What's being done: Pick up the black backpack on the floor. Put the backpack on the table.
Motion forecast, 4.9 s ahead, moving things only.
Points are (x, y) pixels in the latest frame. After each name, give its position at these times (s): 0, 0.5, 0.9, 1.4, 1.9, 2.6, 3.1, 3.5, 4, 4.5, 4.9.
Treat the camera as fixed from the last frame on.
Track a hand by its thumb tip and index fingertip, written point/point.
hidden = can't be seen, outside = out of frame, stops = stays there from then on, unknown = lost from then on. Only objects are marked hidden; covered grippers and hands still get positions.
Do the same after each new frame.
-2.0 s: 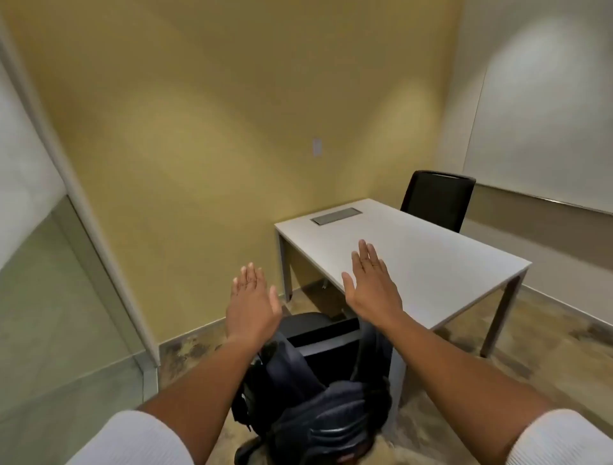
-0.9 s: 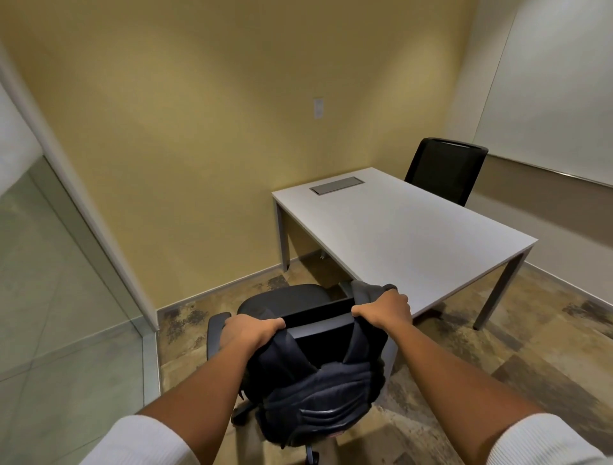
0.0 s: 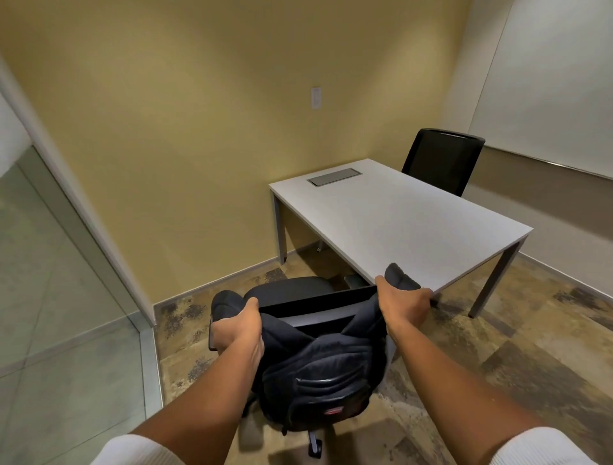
black backpack with red logo: (318, 379) (331, 443) outside outside outside (64, 386) (75, 180) (155, 144) (186, 130) (198, 128) (208, 129)
left hand: (255, 299)/(236, 322) (254, 328)/(222, 356) (216, 346)/(204, 367) (195, 393)/(230, 424) (17, 282)/(52, 303) outside outside (81, 49)/(99, 71) (161, 75)/(169, 90) (198, 82)/(198, 97) (211, 91)/(212, 104)
right hand: (378, 277)/(413, 291) (381, 311)/(416, 328) (368, 289)/(383, 298) (440, 179)/(462, 177) (410, 117)/(398, 157) (228, 28)/(226, 93) (215, 7)/(216, 53) (238, 40)/(236, 70) (266, 71)/(261, 92) (279, 83)/(273, 101) (276, 92)/(270, 106)

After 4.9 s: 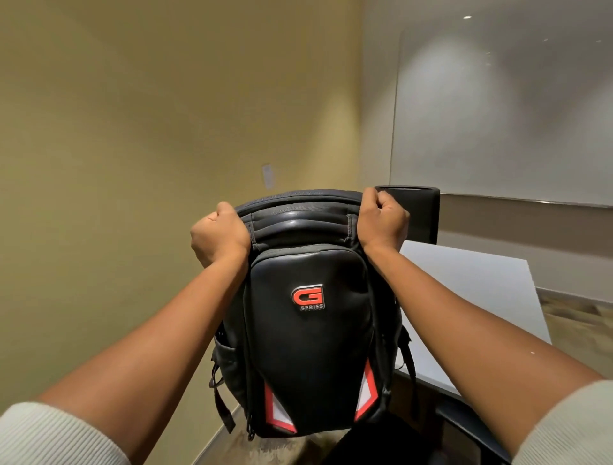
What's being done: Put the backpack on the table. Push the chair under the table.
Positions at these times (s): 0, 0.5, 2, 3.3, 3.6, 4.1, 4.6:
black backpack with red logo: (308, 316) (306, 300) (306, 264) (301, 267) (306, 254) (305, 261) (305, 261)
left hand: (219, 212)/(230, 235) (211, 197)/(218, 211) (256, 195)/(260, 196) (265, 205)/(273, 206) (265, 207)/(273, 206) (301, 220)/(306, 219) (353, 251)/(360, 248)
right hand: (374, 193)/(371, 219) (317, 188)/(308, 203) (291, 175)/(294, 178) (298, 192)/(303, 197) (294, 205)/(306, 204) (314, 224)/(329, 217) (376, 271)/(395, 262)

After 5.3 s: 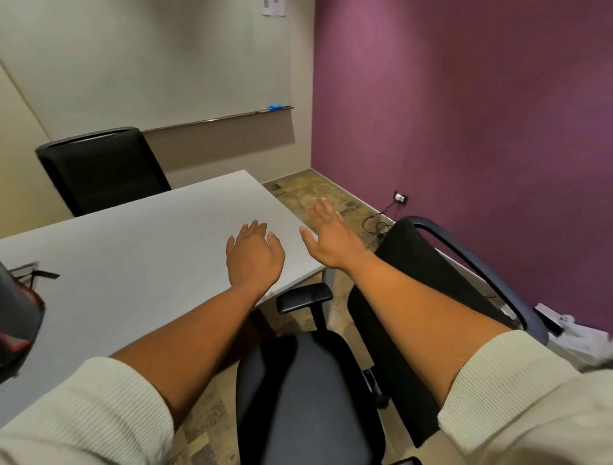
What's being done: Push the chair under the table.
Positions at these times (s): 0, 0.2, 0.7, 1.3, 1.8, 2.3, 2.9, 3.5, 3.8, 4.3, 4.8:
black office chair with armrests: (350, 369) (350, 369) (350, 369) (350, 369) (350, 369) (350, 369) (350, 369) (350, 369) (347, 368) (328, 376) (298, 395)
left hand: (270, 232)/(263, 223) (289, 230)/(281, 221) (344, 222)/(330, 216) (364, 243)/(343, 241) (372, 245)/(352, 244) (379, 258)/(364, 264) (407, 272)/(384, 281) (472, 290)/(455, 306) (473, 289)/(457, 302) (448, 301)/(431, 314) (392, 346)/(370, 354)
right hand: (304, 226)/(311, 205) (325, 225)/(332, 202) (365, 222)/(362, 201) (380, 229)/(367, 212) (380, 228)/(366, 212) (373, 242)/(350, 231) (390, 251)/(363, 243) (427, 247)/(402, 246) (427, 240)/(401, 241) (409, 250)/(381, 250) (384, 277)/(356, 267)

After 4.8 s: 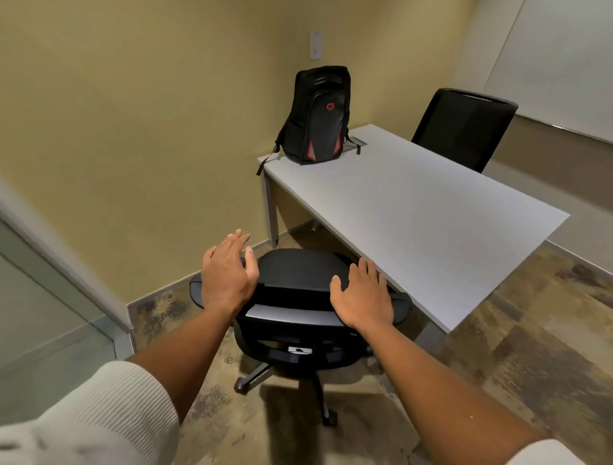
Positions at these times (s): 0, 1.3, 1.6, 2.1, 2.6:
black office chair with armrests: (299, 312) (302, 260) (302, 252) (299, 244) (294, 239)
left hand: (249, 249)/(247, 236) (263, 165)/(268, 161) (270, 157)/(275, 153) (273, 150)/(280, 147) (269, 147)/(275, 145)
right hand: (337, 276)/(355, 260) (318, 201)/(340, 202) (317, 191)/(339, 193) (311, 181)/(333, 186) (299, 180)/(322, 185)

